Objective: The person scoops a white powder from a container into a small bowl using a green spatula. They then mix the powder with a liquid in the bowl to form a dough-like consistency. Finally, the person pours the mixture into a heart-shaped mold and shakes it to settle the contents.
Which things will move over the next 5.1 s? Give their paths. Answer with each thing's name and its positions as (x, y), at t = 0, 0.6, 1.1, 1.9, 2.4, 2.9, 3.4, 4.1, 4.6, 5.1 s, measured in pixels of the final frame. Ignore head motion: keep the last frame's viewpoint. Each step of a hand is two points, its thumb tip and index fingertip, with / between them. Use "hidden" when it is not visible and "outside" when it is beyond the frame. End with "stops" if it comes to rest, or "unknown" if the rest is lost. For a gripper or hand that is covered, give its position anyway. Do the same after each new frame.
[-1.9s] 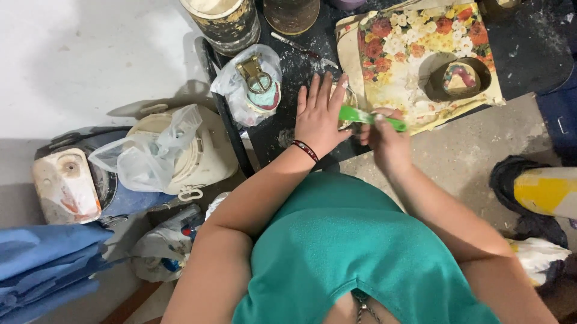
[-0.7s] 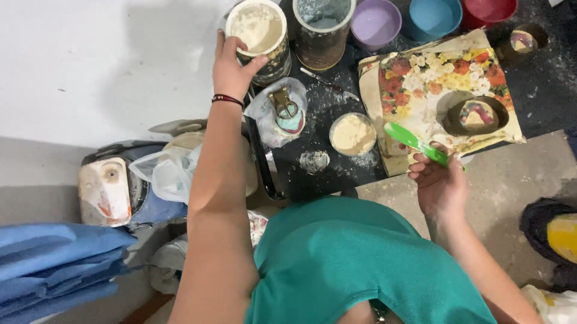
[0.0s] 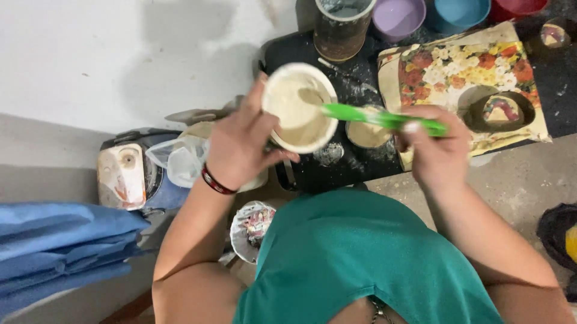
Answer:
green spatula: (380, 119) (362, 142) (392, 121) (411, 126) (392, 128) (400, 118) (383, 130) (399, 125) (397, 114) (379, 115)
tall worn canister of cream-white powder: (298, 108) (323, 139) (334, 127) (277, 30) (282, 41) stops
left hand: (303, 147)/(273, 127) (326, 186)/(300, 155) (333, 174)/(306, 143) (281, 32)/(256, 34) (291, 41)/(270, 43) (358, 135)/(344, 98) (373, 154)/(357, 106) (371, 151)/(355, 108) (367, 150)/(349, 104) (338, 112)/(369, 104)
right hand: (409, 125)/(403, 116) (371, 130)/(370, 128) (418, 110)/(419, 112) (416, 129)/(415, 123) (389, 132)/(388, 122) (392, 125)/(391, 115) (378, 138)/(368, 131) (389, 133)/(386, 124) (402, 106)/(404, 103) (380, 117)/(382, 121)

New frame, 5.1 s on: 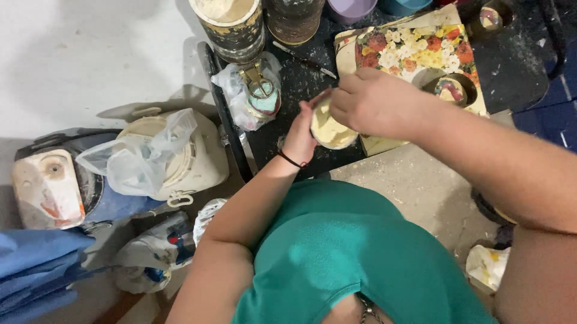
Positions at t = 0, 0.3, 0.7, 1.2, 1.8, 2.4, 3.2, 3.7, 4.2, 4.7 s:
green spatula: (343, 102) (331, 104) (336, 107) (344, 126) (402, 122) (440, 119) (416, 106) (403, 87) (401, 105) (422, 81)
small gray mixing bowl: (332, 125) (333, 127) (326, 131) (335, 122) (381, 122) (419, 130) (395, 97) (396, 101) (387, 96) (401, 96)
left hand: (301, 101)/(330, 90) (318, 113)/(327, 91) (311, 114)/(328, 102) (316, 108)/(329, 94) (351, 113)/(366, 99) (385, 119)/(398, 105) (368, 84)/(379, 76) (370, 88)/(384, 81) (366, 85)/(372, 75) (377, 83)/(384, 72)
right hand: (345, 104)/(348, 108) (357, 85)/(351, 94) (389, 96)/(359, 91) (351, 129)/(377, 144) (422, 127)/(432, 123) (446, 121)/(481, 123) (451, 98)/(450, 113) (415, 86)/(446, 102) (435, 95)/(436, 110) (447, 74)/(455, 86)

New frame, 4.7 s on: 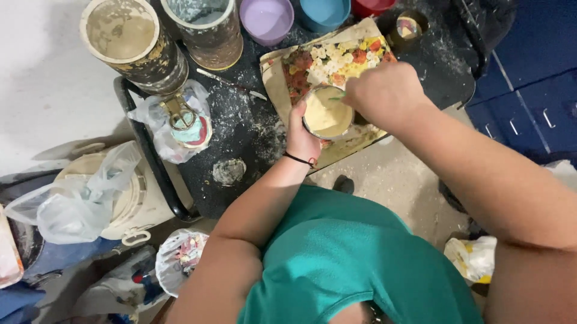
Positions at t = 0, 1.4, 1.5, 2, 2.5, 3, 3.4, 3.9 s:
green spatula: (337, 99) (369, 109) (369, 93) (368, 111) (372, 89) (364, 92) (373, 91) (367, 92)
small gray mixing bowl: (327, 112) (343, 104) (350, 106) (344, 105) (344, 103) (349, 105) (349, 104) (355, 106)
left hand: (305, 101)/(314, 88) (322, 96)/(328, 86) (327, 97)/(335, 87) (325, 96)/(329, 86) (319, 95)/(330, 87) (326, 96)/(337, 87) (324, 95)/(335, 87) (331, 95)/(343, 90)
right hand: (359, 91)/(368, 102) (395, 92)/(405, 106) (390, 81)/(405, 92) (391, 90)/(405, 107) (399, 79)/(414, 93) (389, 75)/(402, 89) (400, 78)/(412, 90) (397, 81)/(410, 93)

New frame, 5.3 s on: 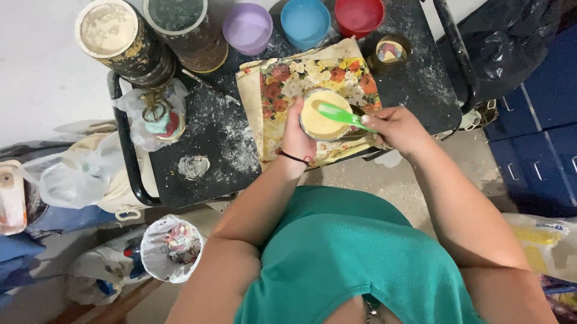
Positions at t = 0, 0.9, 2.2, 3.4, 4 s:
green spatula: (350, 119) (352, 89) (368, 121) (365, 107) (364, 119)
small gray mixing bowl: (325, 115) (337, 97) (342, 88) (336, 94) (324, 96)
left hand: (301, 100)/(316, 96) (338, 86)/(339, 68) (344, 95)/(347, 66) (321, 73)/(330, 68) (308, 78)/(317, 74)
right hand: (361, 119)/(365, 129) (371, 95)/(367, 86) (386, 126)/(382, 118) (382, 118)/(371, 104) (375, 123)/(375, 135)

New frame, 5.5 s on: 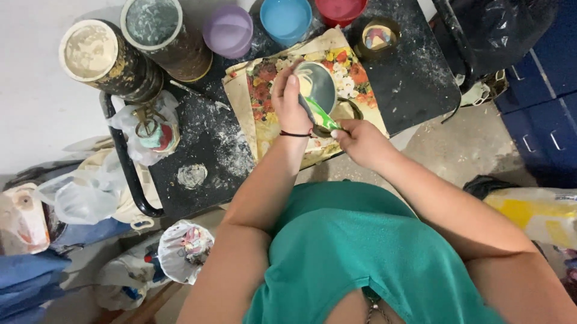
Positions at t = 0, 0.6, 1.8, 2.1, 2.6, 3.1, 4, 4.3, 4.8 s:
green spatula: (325, 118) (353, 115) (353, 80) (327, 126) (356, 111) (328, 98) (329, 103) (329, 100) (322, 89)
small gray mixing bowl: (313, 88) (294, 91) (321, 93) (314, 92) (294, 90) (306, 101) (322, 107) (325, 100) (316, 96)
left hand: (293, 77)/(298, 69) (273, 79)/(275, 67) (322, 81)/(313, 67) (302, 88)/(299, 70) (260, 76)/(285, 68) (281, 81)/(301, 80) (309, 95)/(321, 74) (309, 84)/(318, 67) (302, 87)/(306, 66)
right hand: (335, 132)/(331, 134) (370, 119)/(364, 110) (379, 91)/(373, 76) (339, 136)/(338, 143) (372, 121)/(369, 111) (338, 101)/(329, 91) (357, 126)/(348, 108) (353, 120)/(351, 115) (347, 114)/(347, 105)

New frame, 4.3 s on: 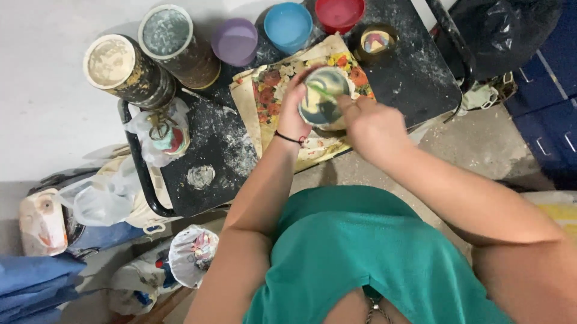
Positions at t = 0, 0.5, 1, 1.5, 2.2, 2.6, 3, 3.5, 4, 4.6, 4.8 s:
green spatula: (327, 96) (322, 87) (324, 84) (327, 79) (317, 118) (358, 108) (336, 98) (347, 90) (341, 120) (303, 114) (300, 126)
small gray mixing bowl: (325, 97) (316, 94) (315, 92) (316, 89) (314, 90) (277, 91) (316, 98) (319, 99) (301, 87) (286, 111) (244, 130)
left hand: (309, 83)/(317, 66) (303, 86)/(307, 66) (302, 84)/(302, 67) (307, 77)/(306, 60) (284, 86)/(301, 65) (251, 81)/(260, 73) (294, 78)/(306, 80) (322, 90)/(314, 72) (303, 101)/(291, 67) (254, 101)/(271, 91) (218, 124)/(225, 114)
right hand: (351, 114)/(349, 110) (346, 109)/(346, 101) (345, 103)/(338, 91) (350, 95)/(350, 92) (329, 131)/(324, 137) (372, 121)/(364, 110) (359, 106)/(344, 93) (368, 101)/(361, 77) (358, 128)/(356, 141) (327, 121)/(311, 109) (324, 128)/(307, 122)

